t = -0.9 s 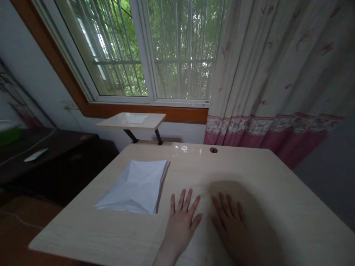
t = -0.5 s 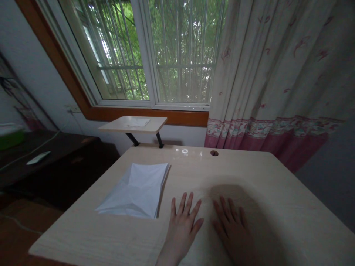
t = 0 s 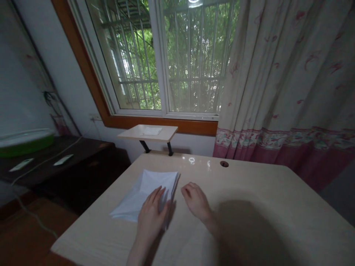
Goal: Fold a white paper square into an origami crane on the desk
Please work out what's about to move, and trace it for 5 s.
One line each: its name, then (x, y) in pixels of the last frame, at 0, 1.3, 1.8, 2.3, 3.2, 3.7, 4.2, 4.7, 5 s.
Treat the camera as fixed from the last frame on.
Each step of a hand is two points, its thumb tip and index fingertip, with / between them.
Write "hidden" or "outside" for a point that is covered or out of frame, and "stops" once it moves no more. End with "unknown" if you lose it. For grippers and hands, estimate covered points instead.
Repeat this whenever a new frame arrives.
white paper square: (148, 192) (158, 185) (206, 207) (206, 209) (216, 220) (215, 220) (216, 222) (220, 226) (223, 227)
left hand: (167, 201)/(165, 190) (166, 211)/(170, 196) (203, 237)/(213, 231) (201, 238)/(207, 227) (201, 244)/(207, 223) (199, 248)/(206, 224) (204, 261)/(211, 229) (198, 247)/(199, 218) (200, 240)/(188, 206)
right hand: (183, 189)/(182, 194) (194, 203)/(190, 208) (219, 241)/(215, 234) unknown

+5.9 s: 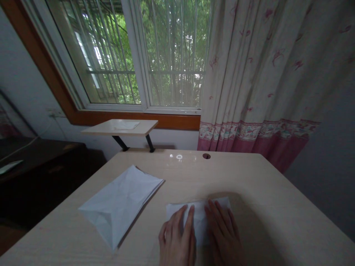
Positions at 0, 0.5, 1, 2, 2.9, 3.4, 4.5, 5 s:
left hand: (182, 229)/(191, 209) (191, 231)/(198, 214) (189, 237)/(197, 214) (170, 234)/(189, 219) (166, 232)/(179, 218) (161, 229)/(178, 214) (173, 225)/(175, 203) (181, 232)/(177, 206)
right hand: (213, 230)/(208, 210) (203, 235)/(201, 214) (204, 239)/(201, 215) (224, 236)/(209, 218) (234, 234)/(230, 211) (236, 232)/(228, 212) (236, 230)/(226, 212) (225, 230)/(222, 210)

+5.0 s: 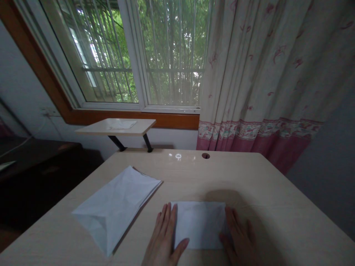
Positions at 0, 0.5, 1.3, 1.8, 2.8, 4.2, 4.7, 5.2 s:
white paper square: (200, 224) (200, 222) (200, 221) (202, 232) (197, 215) (199, 216) (195, 222) (202, 230)
left hand: (180, 236)/(175, 209) (178, 232)/(173, 206) (142, 224)/(159, 203) (173, 242)/(182, 239) unknown
right hand: (226, 232)/(222, 212) (227, 231)/(229, 207) (263, 232)/(250, 216) (235, 234)/(224, 222) (221, 235)/(217, 219) (223, 258)/(217, 237) (240, 249)/(230, 237) (244, 237)/(241, 234)

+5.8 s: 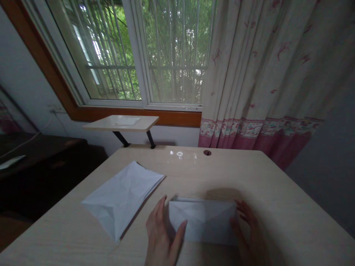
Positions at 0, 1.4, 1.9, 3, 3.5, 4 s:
left hand: (177, 220)/(163, 200) (190, 232)/(196, 211) (179, 228)/(191, 208) (173, 235)/(189, 207) (192, 229)/(200, 213) (192, 229)/(201, 216)
right hand: (236, 220)/(240, 204) (207, 234)/(205, 212) (206, 234)/(204, 212) (214, 234)/(205, 211) (209, 230)/(204, 212) (226, 226)/(218, 209)

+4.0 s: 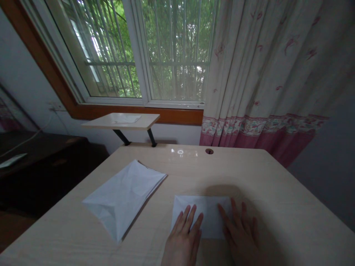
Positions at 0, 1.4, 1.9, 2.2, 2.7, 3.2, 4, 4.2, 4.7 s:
white paper square: (204, 216) (204, 216) (204, 215) (205, 216) (207, 215) (206, 210) (207, 211) (208, 215) (209, 226)
left hand: (195, 229)/(204, 216) (195, 228)/(200, 210) (194, 228)/(200, 211) (194, 228)/(199, 210) (189, 223)/(187, 201) (184, 220)/(177, 199) (168, 214)/(166, 197) (166, 217)/(172, 202) (190, 232)/(198, 231)
right hand: (229, 226)/(221, 209) (219, 227)/(225, 206) (222, 225)/(224, 205) (229, 224)/(227, 204) (234, 224)/(234, 205) (237, 228)/(236, 212) unknown

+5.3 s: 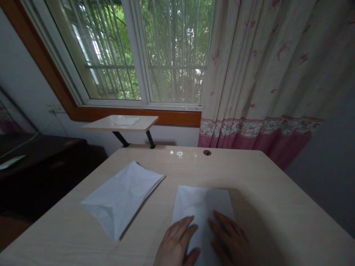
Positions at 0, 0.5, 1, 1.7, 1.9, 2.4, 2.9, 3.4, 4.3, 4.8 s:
left hand: (192, 250)/(199, 229) (194, 259)/(204, 232) (188, 258)/(202, 229) (196, 264)/(198, 247) (194, 253)/(196, 245) (189, 238)/(194, 238) (181, 225)/(183, 233) (178, 222)/(179, 226) (197, 233)/(200, 218) (198, 235)/(200, 217)
right hand: (215, 241)/(209, 222) (215, 241)/(208, 222) (215, 239)/(210, 220) (216, 245)/(210, 223) (219, 243)/(212, 225) (235, 258)/(219, 233) (231, 236)/(228, 233) (230, 226)/(226, 221) (225, 227)/(219, 214) (212, 236)/(205, 221)

